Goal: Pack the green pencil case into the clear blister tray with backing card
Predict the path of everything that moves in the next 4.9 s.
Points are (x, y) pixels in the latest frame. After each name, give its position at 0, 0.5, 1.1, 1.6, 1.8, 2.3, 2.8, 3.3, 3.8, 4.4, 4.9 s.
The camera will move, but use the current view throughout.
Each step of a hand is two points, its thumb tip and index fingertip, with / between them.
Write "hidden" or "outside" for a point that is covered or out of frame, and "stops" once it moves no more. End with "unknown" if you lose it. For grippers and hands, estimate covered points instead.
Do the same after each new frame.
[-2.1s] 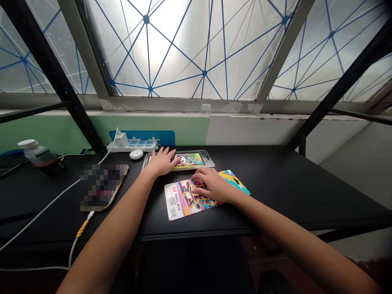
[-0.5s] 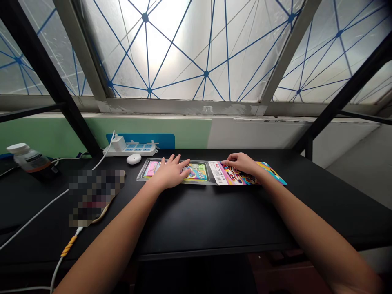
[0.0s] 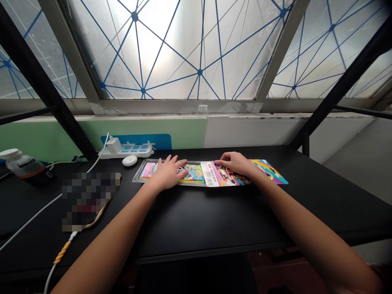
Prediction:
colorful printed backing card: (243, 174) (230, 179) (222, 180) (219, 171) (219, 170) (197, 169) (200, 172) (186, 167) (184, 187) (192, 189) (199, 155)
green pencil case with cartoon lid: (175, 171) (182, 178) (174, 182) (175, 172) (175, 170) (178, 167) (181, 164) (184, 161) (184, 174) (190, 176) (195, 168)
clear plastic blister tray: (175, 173) (181, 180) (173, 188) (171, 175) (172, 173) (175, 170) (179, 166) (183, 161) (183, 175) (188, 176) (194, 167)
left hand: (188, 170)/(186, 161) (193, 163)/(193, 161) (179, 157)/(183, 163) (150, 140)/(168, 145) (149, 143)/(169, 146) (145, 143)/(165, 146) (170, 153)/(170, 153) (137, 135)/(160, 148) (178, 175)/(180, 162) (182, 182)/(184, 164) (191, 175)/(189, 148)
right hand: (215, 162)/(222, 165) (203, 165)/(208, 168) (173, 207)/(180, 173) (186, 189)/(182, 167) (186, 189)/(184, 165) (166, 168)/(163, 167) (211, 162)/(215, 164) (208, 165)/(215, 164) (211, 184)/(199, 172) (200, 177)/(200, 159) (204, 172)/(209, 156)

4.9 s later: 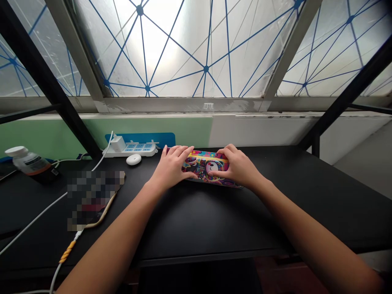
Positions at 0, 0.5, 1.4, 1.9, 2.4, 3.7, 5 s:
colorful printed backing card: (205, 155) (203, 168) (219, 168) (225, 166) (245, 175) (201, 202) (195, 189)
green pencil case with cartoon lid: (202, 168) (200, 180) hidden hidden (183, 168) (183, 168) (190, 166)
clear plastic blister tray: (202, 168) hidden hidden (163, 167) (190, 166) stops
left hand: (196, 176)/(195, 148) (198, 181)/(198, 174) (195, 183)/(188, 159) (196, 170)/(190, 158) (184, 171)/(180, 159) (194, 168)/(190, 158) (194, 168)/(189, 159)
right hand: (210, 173)/(216, 156) (202, 181)/(198, 172) (230, 190)/(219, 171) (192, 190)/(189, 167) (218, 179)/(208, 168) (176, 223)/(163, 211) (202, 169)/(205, 160)

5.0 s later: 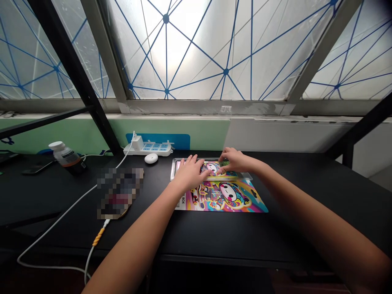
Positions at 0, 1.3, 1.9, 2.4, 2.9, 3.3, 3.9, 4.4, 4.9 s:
green pencil case with cartoon lid: (208, 169) (220, 204) (226, 205) (222, 202) (217, 199) (217, 205) (222, 201) (226, 186) (207, 166)
left hand: (211, 171)/(204, 162) (190, 210)/(183, 176) (193, 201)/(185, 190) (191, 199)/(185, 186) (192, 208)/(181, 174) (181, 189)/(187, 182) (177, 189)/(187, 182) (196, 193)/(184, 164) (189, 167)/(183, 156)
right hand: (217, 172)/(220, 163) (244, 198)/(240, 189) (262, 215)/(251, 190) (245, 188)/(246, 185) (207, 181)/(210, 183) (223, 219)/(221, 207) (254, 203)/(247, 186) (255, 195)/(254, 173) (227, 173)/(223, 165)

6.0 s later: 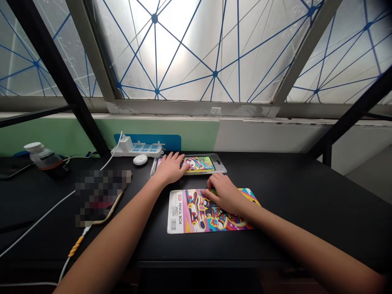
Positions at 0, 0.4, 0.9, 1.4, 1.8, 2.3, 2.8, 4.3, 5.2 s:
colorful printed backing card: (213, 210) (247, 182) (261, 183) (264, 181) (255, 184) (253, 185) (212, 181) (204, 158) (203, 173)
green pencil case with cartoon lid: (187, 164) (188, 171) (187, 177) (187, 177) (191, 179) (209, 181) hidden (204, 171) (202, 185)
clear plastic blister tray: (189, 165) (189, 171) (190, 177) (190, 177) (194, 179) (210, 181) hidden (204, 170) (178, 169)
left hand: (190, 165)/(184, 156) (190, 161)/(188, 167) (203, 176)/(200, 165) (203, 176)/(200, 165) (208, 176)/(204, 166) (185, 147)/(190, 153) (176, 144)/(188, 153) (209, 189)/(210, 161) (206, 189)/(202, 162)
right hand: (202, 191)/(210, 191) (234, 168)/(243, 175) (232, 171)/(235, 174) (236, 167)/(241, 169) (226, 168)/(230, 173) (238, 180)/(234, 174) (185, 176)/(188, 166) (217, 178)/(217, 159) (208, 196)/(200, 173)

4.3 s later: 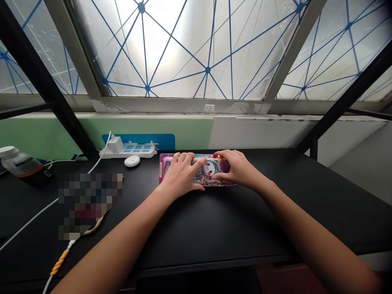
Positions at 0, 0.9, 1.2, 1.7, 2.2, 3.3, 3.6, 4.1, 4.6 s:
colorful printed backing card: (199, 158) (199, 173) (219, 173) (224, 173) (273, 176) (195, 193) stops
green pencil case with cartoon lid: (199, 170) (197, 185) (195, 181) (190, 175) (186, 169) (190, 171) (192, 169) (199, 168) (197, 203)
clear plastic blister tray: (199, 170) (172, 170) (163, 170) (158, 170) (193, 164) stops
left hand: (205, 188)/(205, 160) (202, 189)/(197, 161) (203, 189)/(196, 161) (195, 170)/(189, 157) (187, 168)/(182, 158) (191, 167)/(185, 158) (190, 166)/(186, 159) (184, 174)/(190, 164) (169, 218)/(164, 190)
right hand: (213, 177)/(212, 157) (204, 196)/(195, 173) (223, 181)/(220, 178) (209, 195)/(201, 172) (262, 174)/(249, 160) (201, 171)/(201, 163) (201, 172)/(204, 163) (222, 173)/(215, 160) (223, 225)/(218, 192)

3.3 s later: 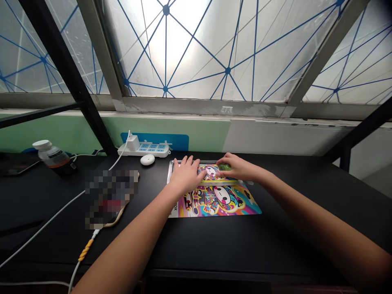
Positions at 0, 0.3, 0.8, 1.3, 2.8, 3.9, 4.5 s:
green pencil case with cartoon lid: (205, 174) (206, 172) (218, 172) (214, 208) (212, 211) (213, 210) (218, 183)
left hand: (207, 170)/(200, 160) (206, 169)/(201, 162) (202, 178)/(209, 168) (185, 220)/(180, 192) (186, 231)/(180, 189) (178, 212)/(177, 192) (194, 190)/(179, 162)
right hand: (217, 174)/(216, 166) (217, 176)/(219, 166) (242, 180)/(236, 166) (241, 234)/(237, 199) (213, 205)/(213, 195) (255, 226)/(245, 196) (251, 200)/(250, 171)

